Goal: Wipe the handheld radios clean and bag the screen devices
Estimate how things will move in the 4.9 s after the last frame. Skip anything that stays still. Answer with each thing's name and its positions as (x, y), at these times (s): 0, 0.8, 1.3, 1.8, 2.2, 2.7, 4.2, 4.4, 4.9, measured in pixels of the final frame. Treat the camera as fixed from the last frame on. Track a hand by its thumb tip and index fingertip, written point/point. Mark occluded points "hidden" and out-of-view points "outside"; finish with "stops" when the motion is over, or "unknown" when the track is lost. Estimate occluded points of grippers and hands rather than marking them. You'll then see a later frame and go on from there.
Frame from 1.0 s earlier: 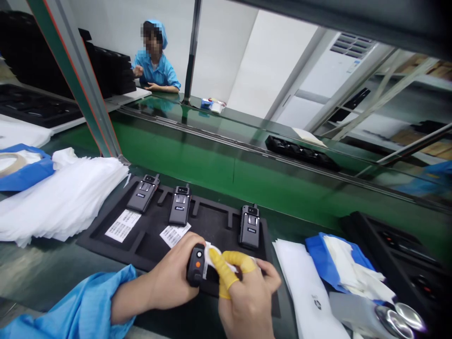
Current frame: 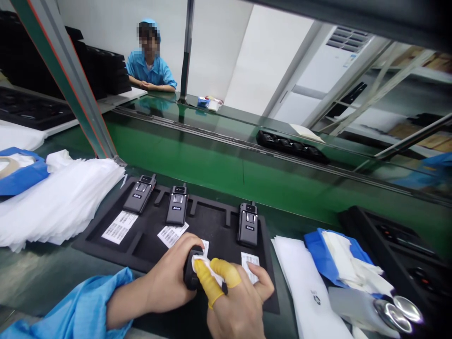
black handheld radio: (191, 267) (194, 269) (188, 255) (199, 264) (198, 270) (199, 265) (208, 215) stops
black handheld radio: (177, 205) (177, 205) (177, 205) (177, 205) (177, 205) (177, 205) (165, 236) (166, 248) (168, 252)
small white cleaning wipe: (200, 263) (212, 265) (416, 297) (345, 274) (209, 261) (236, 261) (225, 253) (188, 240) (171, 241)
left hand: (189, 283)/(205, 254) (186, 284)/(207, 256) (192, 261)/(201, 238) (189, 278)/(212, 253) (190, 287)/(214, 256) (192, 282)/(212, 254) (160, 256)/(175, 223) (164, 265)/(180, 233) (169, 264)/(181, 230)
right hand: (223, 281)/(201, 270) (231, 284)/(208, 268) (446, 322)/(414, 311) (359, 292)/(345, 292) (232, 278)/(209, 264) (257, 282)/(236, 267) (230, 267)/(221, 256) (210, 260)/(192, 245) (197, 255)/(175, 242)

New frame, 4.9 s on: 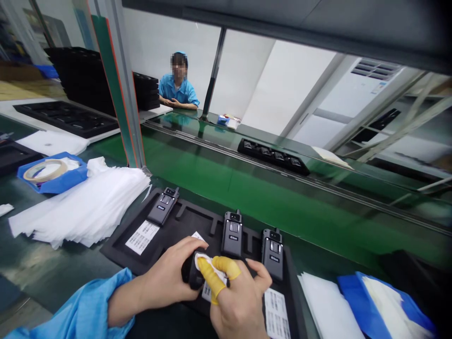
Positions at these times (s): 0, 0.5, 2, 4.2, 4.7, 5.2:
black handheld radio: (194, 269) (195, 267) (194, 272) (198, 222) stops
black handheld radio: (163, 205) (163, 205) (163, 205) (163, 205) (168, 198) (170, 213)
small white cleaning wipe: (201, 260) (208, 247) (201, 255) hidden hidden hidden
left hand: (194, 283)/(208, 248) (194, 281)/(208, 251) (192, 284)/(207, 250) (210, 219)/(202, 191) (184, 204)/(175, 183) (171, 228)/(175, 198)
right hand: (228, 281)/(205, 262) (227, 270)/(208, 258) (225, 273)/(202, 260) unknown

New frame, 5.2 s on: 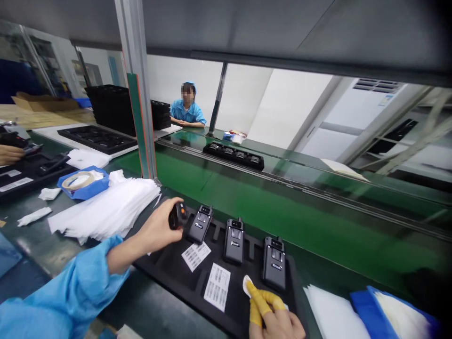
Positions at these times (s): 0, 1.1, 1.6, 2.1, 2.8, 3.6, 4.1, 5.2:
black handheld radio: (177, 216) (192, 270) (193, 270) (191, 271) (191, 272) (193, 272) (192, 274) (177, 248)
small white cleaning wipe: hidden (211, 264) (204, 255) (196, 261) (199, 260) (213, 269) (199, 269) (224, 271)
left hand: (178, 228)/(182, 203) (184, 286)/(205, 261) (192, 283)/(206, 261) (187, 283)/(205, 257) (190, 284)/(205, 257) (185, 285)/(205, 258) (189, 285)/(204, 259) (181, 260)/(188, 227)

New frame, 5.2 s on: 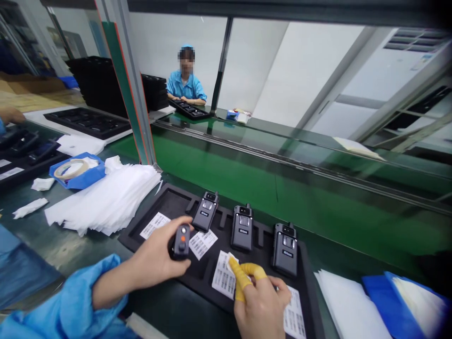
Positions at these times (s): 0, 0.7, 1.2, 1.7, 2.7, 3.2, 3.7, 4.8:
black handheld radio: (180, 241) (177, 198) stops
small white cleaning wipe: (232, 261) (223, 230) (218, 213) (212, 207) (222, 190) outside outside (286, 221)
left hand: (185, 254)/(191, 218) (184, 208)/(180, 187) (193, 267)/(206, 236) (191, 258)/(206, 237) (167, 218)/(172, 200) unknown

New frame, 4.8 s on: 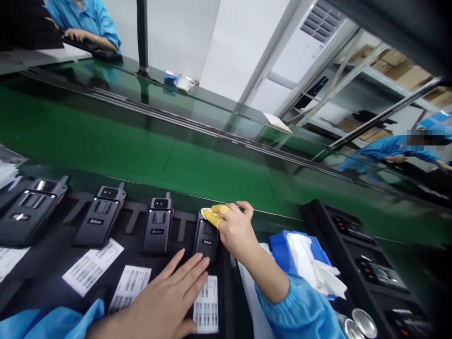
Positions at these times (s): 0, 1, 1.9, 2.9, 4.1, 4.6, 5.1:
small white cleaning wipe: (206, 213) (217, 210) (208, 216) (213, 216) (221, 210) (211, 214) (212, 210)
left hand: (198, 321)/(211, 281) (189, 311)/(213, 280) (190, 309)/(213, 279) (188, 309)/(211, 277) (184, 312)/(210, 279) stops
right hand: (217, 218)/(207, 219) (226, 221)/(219, 225) (219, 224)/(212, 227) (225, 224)/(216, 226) (233, 219)/(227, 229) (219, 223)/(211, 220) (225, 219)/(217, 218)

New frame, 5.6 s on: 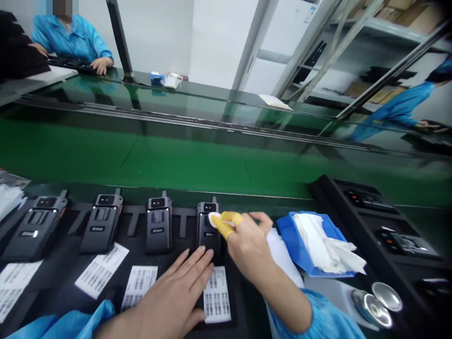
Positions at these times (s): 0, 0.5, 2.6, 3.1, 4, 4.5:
small white cleaning wipe: (213, 218) (216, 234) (245, 229) (152, 209) (164, 206) (156, 209)
left hand: (193, 306)/(215, 270) (195, 304)/(216, 270) (161, 330)/(171, 271) (153, 310)/(166, 272) (149, 301)/(165, 270) (148, 299)/(164, 271)
right hand: (228, 226)/(216, 223) (230, 244)/(221, 248) (269, 250)/(254, 250) (165, 208)/(158, 212) (177, 208)/(171, 215) (165, 214)/(164, 222)

